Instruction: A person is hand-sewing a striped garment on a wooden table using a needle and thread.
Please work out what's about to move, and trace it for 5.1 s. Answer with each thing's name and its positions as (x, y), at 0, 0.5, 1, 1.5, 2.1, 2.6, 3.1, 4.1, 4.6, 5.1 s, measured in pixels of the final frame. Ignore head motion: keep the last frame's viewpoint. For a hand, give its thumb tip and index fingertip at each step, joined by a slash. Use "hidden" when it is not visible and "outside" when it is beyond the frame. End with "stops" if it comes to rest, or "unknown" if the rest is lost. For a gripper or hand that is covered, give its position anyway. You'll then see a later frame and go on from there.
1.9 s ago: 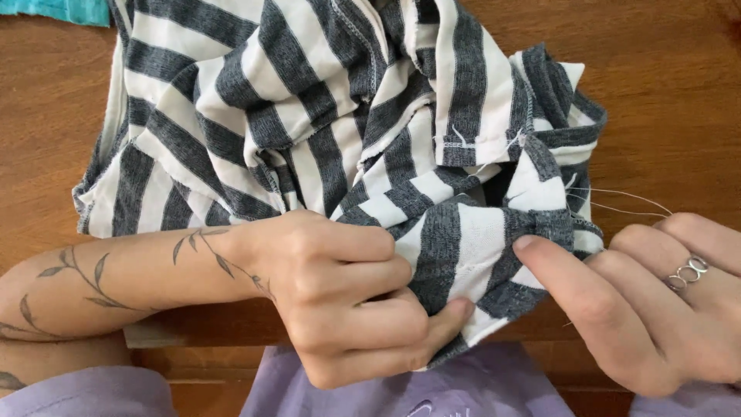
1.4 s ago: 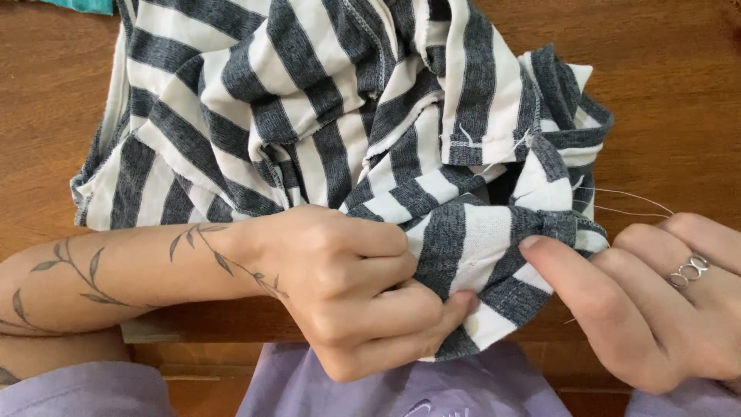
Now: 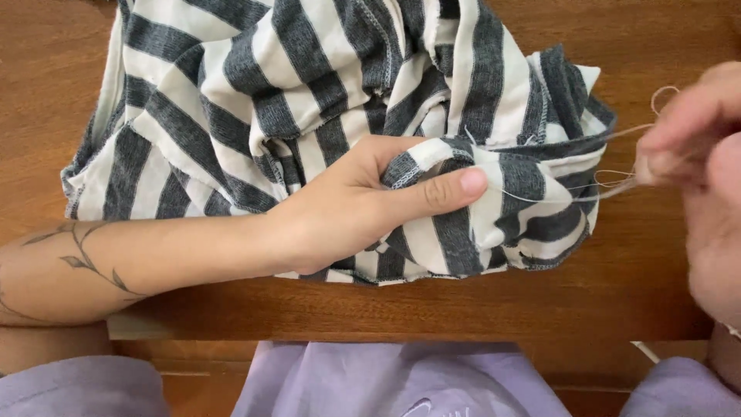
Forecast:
sewing needle with white thread: (639, 176) (604, 242) (565, 288) (558, 241) (563, 239) (551, 239) (535, 238) (467, 271) (503, 235) (489, 234)
left hand: (478, 181)/(482, 214) (473, 194)/(475, 222) (471, 210)/(429, 238) (475, 242)/(428, 239) (482, 282)/(440, 257) (480, 281)/(457, 247) (474, 281)/(465, 243) (477, 240)/(469, 201) (472, 228)/(466, 182) (475, 235)/(475, 183)
right hand: (713, 138)/(654, 141) (614, 188)/(536, 177) (589, 266)/(529, 229) (566, 270)/(526, 244) (580, 243)/(554, 247) (568, 258)/(544, 246) (539, 255)/(519, 242) (491, 261)/(467, 254) (503, 242)/(512, 210) (498, 238)/(499, 230)

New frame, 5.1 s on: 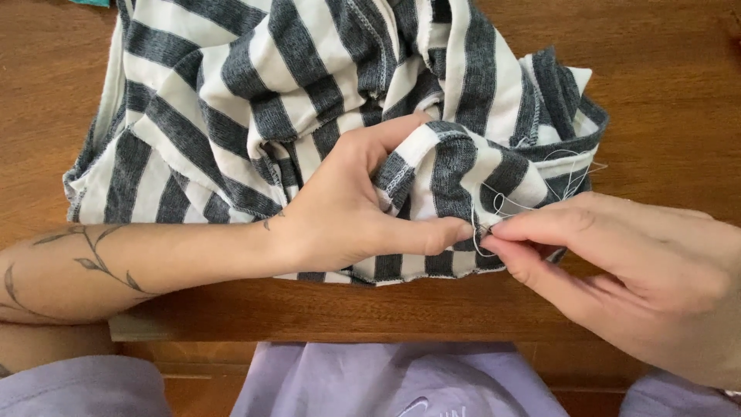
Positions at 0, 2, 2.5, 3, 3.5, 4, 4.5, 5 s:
sewing needle with white thread: (487, 232) hidden hidden (679, 109) (514, 171) (555, 252) (628, 349) (558, 325)
left hand: (472, 233)/(473, 181) (445, 168)/(449, 133) (441, 171)/(442, 141) (445, 178)/(433, 161) (453, 184)/(433, 166) (451, 184)/(426, 168) (451, 183)/(429, 163) (460, 189)/(419, 179)

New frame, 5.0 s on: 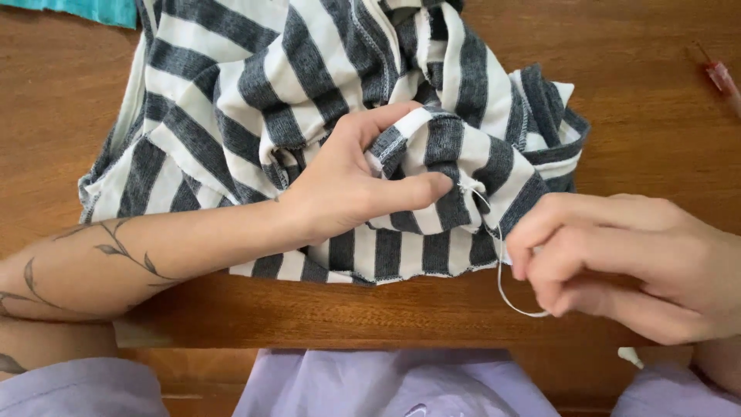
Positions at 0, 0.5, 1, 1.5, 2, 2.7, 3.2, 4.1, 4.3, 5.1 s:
grey and white striped garment: (347, 139) (338, 123) (352, 120) (346, 117) (339, 125) (344, 127) (340, 129) (344, 127) (350, 127) (321, 248)
sewing needle with white thread: (546, 308) (455, 283) (443, 266) (461, 314) (632, 130) (639, 107) (614, 84) (626, 156) (725, 31) (419, 111)
left hand: (453, 183)/(416, 174) (462, 169)/(426, 109) (468, 174)/(449, 138) (464, 179)/(406, 131) (468, 186)/(457, 145) (468, 219)/(474, 161) (460, 206)/(457, 117) (458, 221)/(463, 180) (455, 264)/(468, 239) (393, 336)/(386, 342)
right hand: (554, 286)/(558, 306) (465, 305)/(461, 310) (458, 328)/(444, 334) (460, 311)/(463, 340) (649, 129)/(621, 140) (656, 89)/(649, 108) (614, 96)/(623, 85) (694, 115)/(642, 137) outside (415, 90)/(408, 89)

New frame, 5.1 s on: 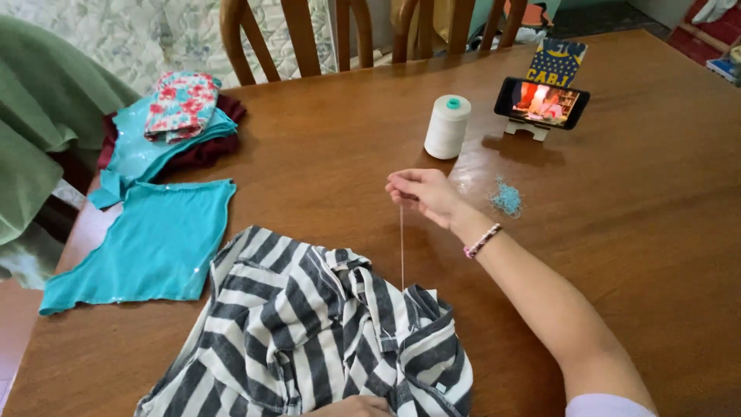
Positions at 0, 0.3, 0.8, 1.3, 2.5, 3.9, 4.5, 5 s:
grey and white striped garment: (315, 338) (321, 328) (288, 228) (294, 211) (295, 222) stops
sewing needle with white thread: (401, 199) (392, 184) (472, 189) (431, 272) (417, 294) (406, 302) (413, 306) (420, 297)
left hand: outside outside (385, 270)/(371, 277) (390, 259)/(361, 270) (393, 309)/(399, 283) (391, 307)/(392, 269) (396, 305)/(398, 251) (398, 292)/(382, 257)
right hand: (395, 182)/(389, 180) (385, 164)/(385, 168) (490, 184)/(476, 193) (447, 266)/(427, 274) (447, 265)/(421, 283) (422, 316)/(411, 309) (418, 324)/(415, 336) (436, 309)/(431, 305)

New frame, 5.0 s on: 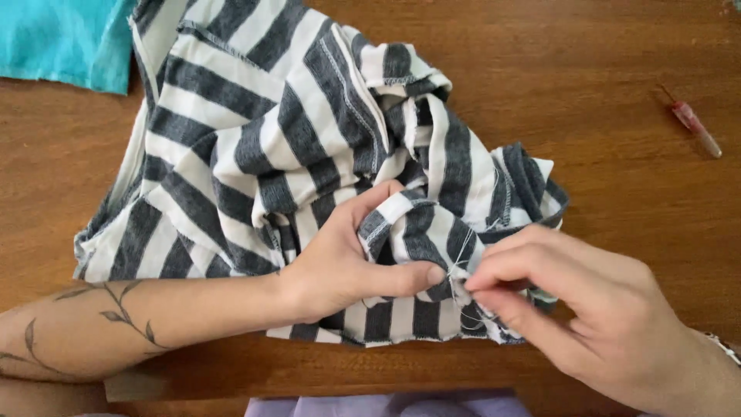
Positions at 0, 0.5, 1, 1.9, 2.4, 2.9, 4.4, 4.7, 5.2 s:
sewing needle with white thread: (465, 281) (465, 284) (460, 283) (692, 105) (687, 110) (683, 115) (461, 314) (453, 313) (462, 300)
left hand: (439, 273)/(421, 232) (439, 274)/(430, 229) (438, 278)/(428, 223) (439, 284)/(443, 226) (439, 283)/(445, 222) (440, 289)/(450, 235) (446, 281)/(409, 188) (448, 281)/(444, 217) (443, 278)/(412, 181)
right hand: (484, 297)/(478, 291) (474, 301)/(484, 298) (471, 299)/(481, 287) (698, 95)/(687, 103) unknown

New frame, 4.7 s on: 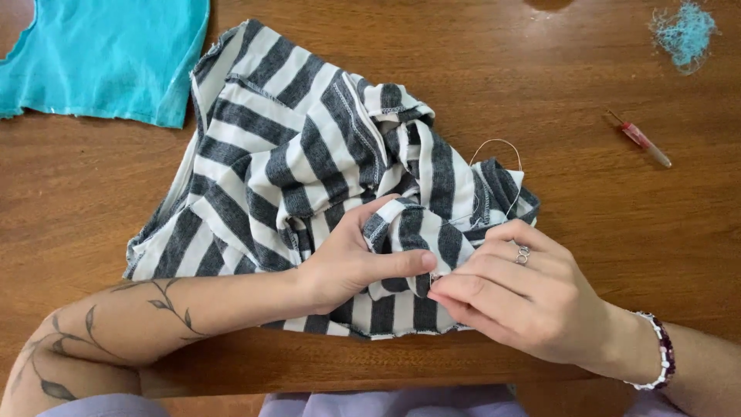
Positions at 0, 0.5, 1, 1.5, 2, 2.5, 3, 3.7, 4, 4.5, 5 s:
sewing needle with white thread: (433, 280) (440, 270) (445, 273) (449, 280) (451, 281) (431, 288) (458, 231) (454, 216) (465, 215) (452, 245) (449, 241)
left hand: (431, 260)/(430, 216) (426, 257)/(405, 191) (432, 286)/(433, 230) (435, 290)/(434, 243) (435, 297)/(414, 256) (429, 311)/(410, 263) (438, 275)/(419, 241) (434, 261)/(411, 235) (434, 261)/(408, 233) (433, 269)/(412, 233) (434, 271)/(413, 236)
right hand: (435, 289)/(450, 288) (450, 268)/(456, 267) (465, 251)/(454, 270) (467, 263)/(463, 275) (459, 268)/(466, 286) (453, 281)/(450, 299) (485, 226)/(464, 223) (471, 210)/(459, 208) (483, 188)/(472, 206) (464, 238)/(457, 253) (463, 238)/(458, 250)

